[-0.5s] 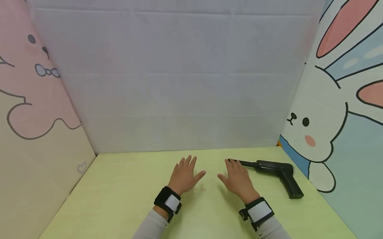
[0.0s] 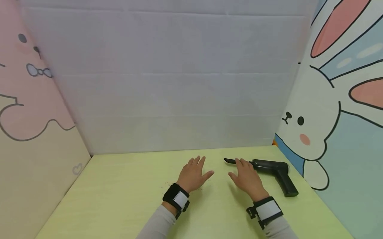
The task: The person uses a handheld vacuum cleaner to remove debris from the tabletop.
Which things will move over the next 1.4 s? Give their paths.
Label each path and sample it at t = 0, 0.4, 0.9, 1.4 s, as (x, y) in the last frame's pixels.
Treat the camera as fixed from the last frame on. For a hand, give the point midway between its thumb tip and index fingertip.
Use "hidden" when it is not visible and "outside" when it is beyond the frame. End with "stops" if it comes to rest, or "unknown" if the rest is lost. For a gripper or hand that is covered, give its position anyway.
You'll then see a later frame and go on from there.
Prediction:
left hand: (208, 165) (222, 164) (236, 166) (243, 165)
right hand: (233, 167) (249, 166) (265, 168) (280, 171)

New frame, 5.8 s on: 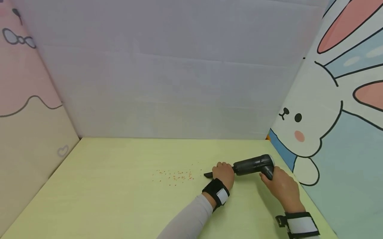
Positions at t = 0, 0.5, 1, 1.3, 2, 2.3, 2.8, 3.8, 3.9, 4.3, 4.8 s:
black handheld vacuum cleaner: (251, 166) (248, 165) (249, 163) (248, 162) (248, 159) (247, 157) (243, 156) (238, 157) stops
left hand: (227, 174) (225, 173) (226, 170) (224, 169) (225, 163) (224, 162) (221, 162) (216, 163) (216, 163) (215, 164) (214, 167)
right hand: (267, 177) (264, 177) (265, 175) (263, 175) (263, 171) (261, 170) (257, 169) (252, 169) stops

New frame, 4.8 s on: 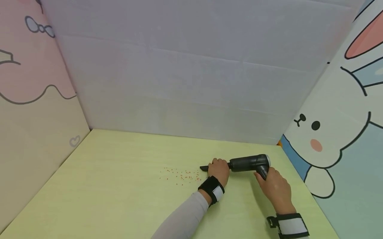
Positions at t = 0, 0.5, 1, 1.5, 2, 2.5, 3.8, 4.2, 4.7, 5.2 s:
black handheld vacuum cleaner: (247, 163) (246, 165) (247, 167) (246, 168) (247, 169) (247, 171) (246, 167) (243, 166) (242, 168) (244, 171)
left hand: (223, 169) (223, 169) (223, 172) (222, 172) (222, 175) (222, 176) (223, 172) (220, 171) (219, 174) (219, 177)

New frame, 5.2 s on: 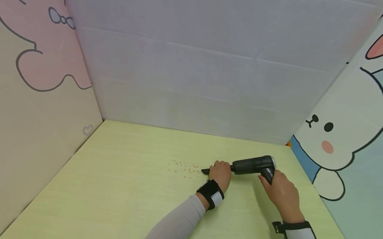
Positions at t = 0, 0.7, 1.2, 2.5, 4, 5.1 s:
black handheld vacuum cleaner: (251, 166) (250, 170) (250, 167) (246, 162) (246, 168) (244, 161)
left hand: (225, 170) (224, 174) (225, 171) (222, 166) (220, 173) (220, 164)
right hand: (267, 179) (267, 183) (267, 181) (261, 176) (262, 181) (258, 175)

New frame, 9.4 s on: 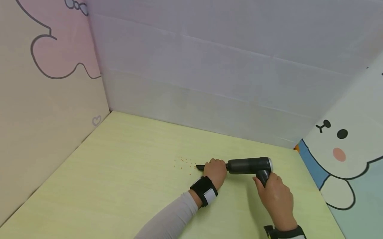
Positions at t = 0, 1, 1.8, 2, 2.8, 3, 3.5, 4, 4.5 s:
black handheld vacuum cleaner: (246, 166) (245, 165) (241, 159) (239, 157) (237, 162) (238, 164) (237, 167) (237, 168) (238, 164)
left hand: (220, 169) (220, 168) (216, 162) (215, 160) (213, 167) (212, 169) (212, 172) (212, 173) (212, 168)
right hand: (262, 181) (261, 179) (256, 174) (254, 171) (253, 175) stops

